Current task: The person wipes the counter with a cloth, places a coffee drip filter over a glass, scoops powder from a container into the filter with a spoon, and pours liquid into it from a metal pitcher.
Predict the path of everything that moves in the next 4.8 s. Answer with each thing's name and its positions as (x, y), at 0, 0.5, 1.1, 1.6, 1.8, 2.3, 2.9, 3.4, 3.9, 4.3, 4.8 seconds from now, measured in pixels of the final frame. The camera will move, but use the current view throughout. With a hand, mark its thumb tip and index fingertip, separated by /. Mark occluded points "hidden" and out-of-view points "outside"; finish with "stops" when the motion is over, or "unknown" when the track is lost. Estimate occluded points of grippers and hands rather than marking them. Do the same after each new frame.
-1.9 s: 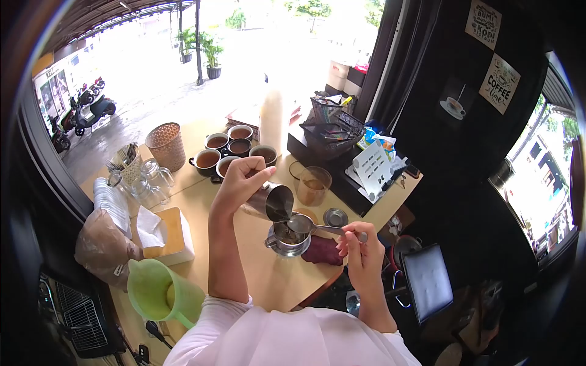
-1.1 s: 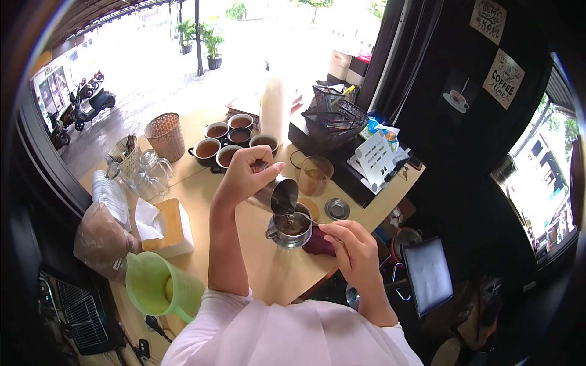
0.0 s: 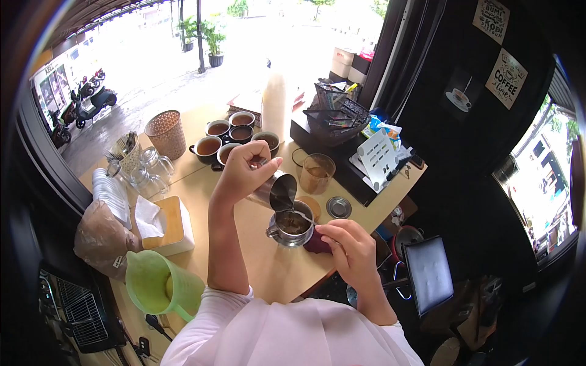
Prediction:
metal spoon: (310, 221) (311, 219) (311, 218) (311, 216) (314, 221) (310, 226) (310, 223) (308, 224) (319, 220) (316, 218) (320, 213)
right hand: (326, 238)/(323, 230) (327, 235)/(326, 226) (329, 236)/(325, 226) (330, 234)/(325, 227) (331, 235)/(326, 227) (327, 237)/(322, 229) (327, 238)/(322, 230) (327, 239)/(321, 229) (332, 231)/(329, 225) (332, 221)/(329, 219) (335, 216)/(333, 214)

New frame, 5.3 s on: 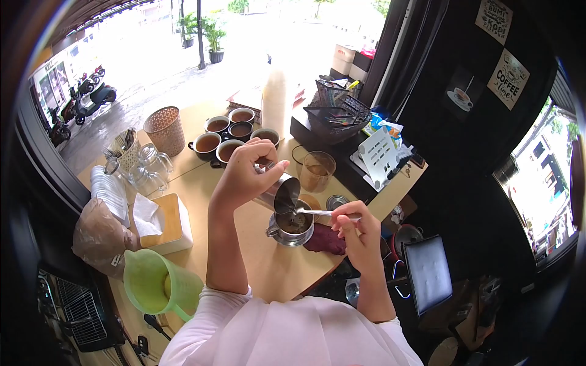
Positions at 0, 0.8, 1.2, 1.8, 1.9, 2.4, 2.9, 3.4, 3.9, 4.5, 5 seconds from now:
stainless steel pitcher: (281, 193) (281, 194) (282, 194) (282, 194) (281, 194) (282, 193) (281, 191) (277, 180) (256, 202) (260, 210) (260, 210)
metal spoon: (322, 213) (323, 214) (312, 217) (309, 226) (308, 228) (310, 226) (309, 223) (322, 218) (328, 221) stops
left hand: (283, 165)/(269, 169) (285, 167)/(267, 170) (285, 164)/(270, 170) (286, 166)/(269, 169) (285, 166)/(268, 169) (285, 165)/(270, 170) (284, 162)/(266, 167) (266, 147)/(255, 163) (232, 183)/(229, 195) (239, 196)/(235, 206) (233, 199)/(233, 196)
right hand: (336, 217)/(335, 214) (336, 218)/(335, 215) (317, 235)/(323, 227) (309, 248)/(314, 240) (309, 248)/(314, 240) (317, 240)/(320, 231) (321, 237)/(323, 229) (339, 222)/(336, 215) (344, 226)/(340, 215) (337, 229)/(335, 215) (337, 233)/(349, 205)

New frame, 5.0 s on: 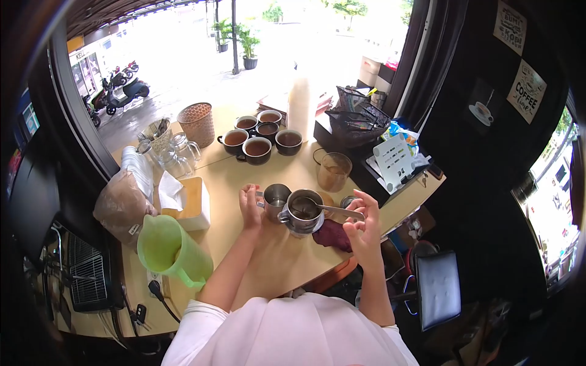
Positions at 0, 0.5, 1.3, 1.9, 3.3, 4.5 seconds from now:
green plastic jug: (172, 251) (172, 251) (171, 253) (181, 250) (226, 214) (216, 200)
left hand: (253, 188)/(253, 185) (255, 216)/(237, 195) (145, 270)/(141, 255) (161, 269)/(159, 249) (231, 237)/(193, 212) (267, 234)/(251, 215)
right hand: (341, 219)/(356, 195) (297, 257)/(302, 254) (203, 279)/(194, 238) (208, 279)/(203, 237) (248, 248)/(257, 211) (265, 267)/(262, 253)

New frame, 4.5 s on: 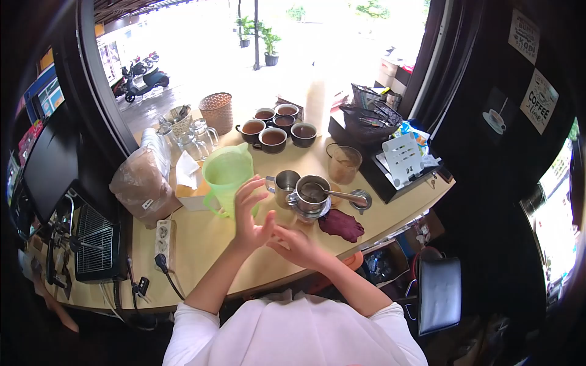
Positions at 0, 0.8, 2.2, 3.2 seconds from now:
metal spoon: (341, 195) (329, 188) (363, 157) (352, 160)
left hand: (274, 211)/(261, 191) (307, 210)/(291, 183) (304, 209)/(293, 186) (305, 210)/(295, 187)
right hand: (269, 246)/(268, 233) (348, 199)/(341, 191) (378, 157)/(377, 158) (365, 154)/(366, 158)

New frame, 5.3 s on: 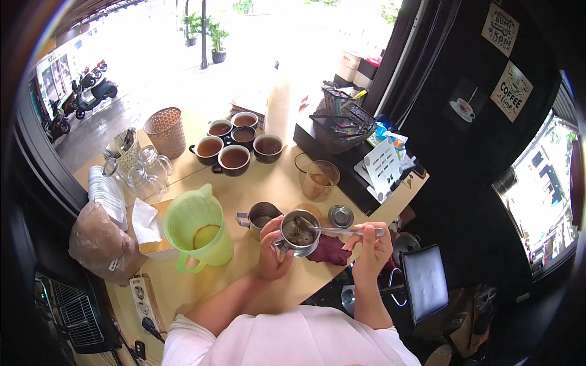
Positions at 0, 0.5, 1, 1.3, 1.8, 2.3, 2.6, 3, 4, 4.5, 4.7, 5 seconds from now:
metal spoon: (337, 231) (356, 198) (332, 181) (331, 181) (333, 181) (334, 182) (334, 181) (337, 183) (333, 235) (334, 230) (335, 230) (341, 228)
right hand: (368, 225)/(358, 228) (399, 203)/(389, 202) (345, 177)/(343, 182) (344, 176)/(342, 180) (348, 176)/(346, 179) (349, 179)/(347, 182) (349, 180)/(347, 183) (351, 188)/(351, 187) (367, 223)/(355, 229) (366, 219)/(356, 224) (373, 219)/(361, 221) (381, 222)/(367, 223)

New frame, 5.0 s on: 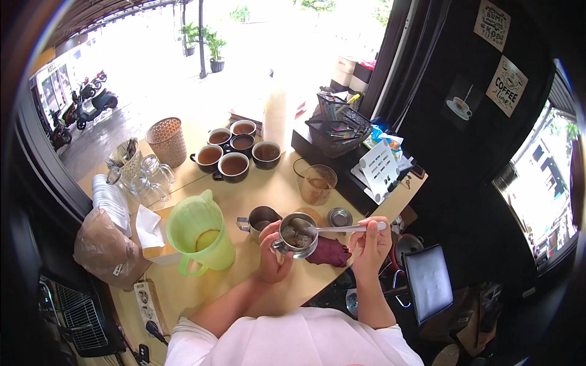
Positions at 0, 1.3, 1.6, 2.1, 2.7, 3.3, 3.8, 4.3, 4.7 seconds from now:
stainless steel pitcher: (263, 221) (263, 221) (263, 221) (263, 221) (263, 221) (263, 221) (259, 220) (266, 210) (268, 190)
metal spoon: (337, 229) (331, 185) (332, 185) (342, 219) (328, 239) (334, 241) (338, 243) stops
right hand: (376, 221)/(362, 223) (345, 181)/(343, 184) (344, 184)/(343, 185) (359, 232)/(358, 226) (346, 239)/(343, 237) (354, 238)/(347, 237) (357, 241)/(350, 239) (359, 240)/(352, 238) (362, 239)/(354, 236)

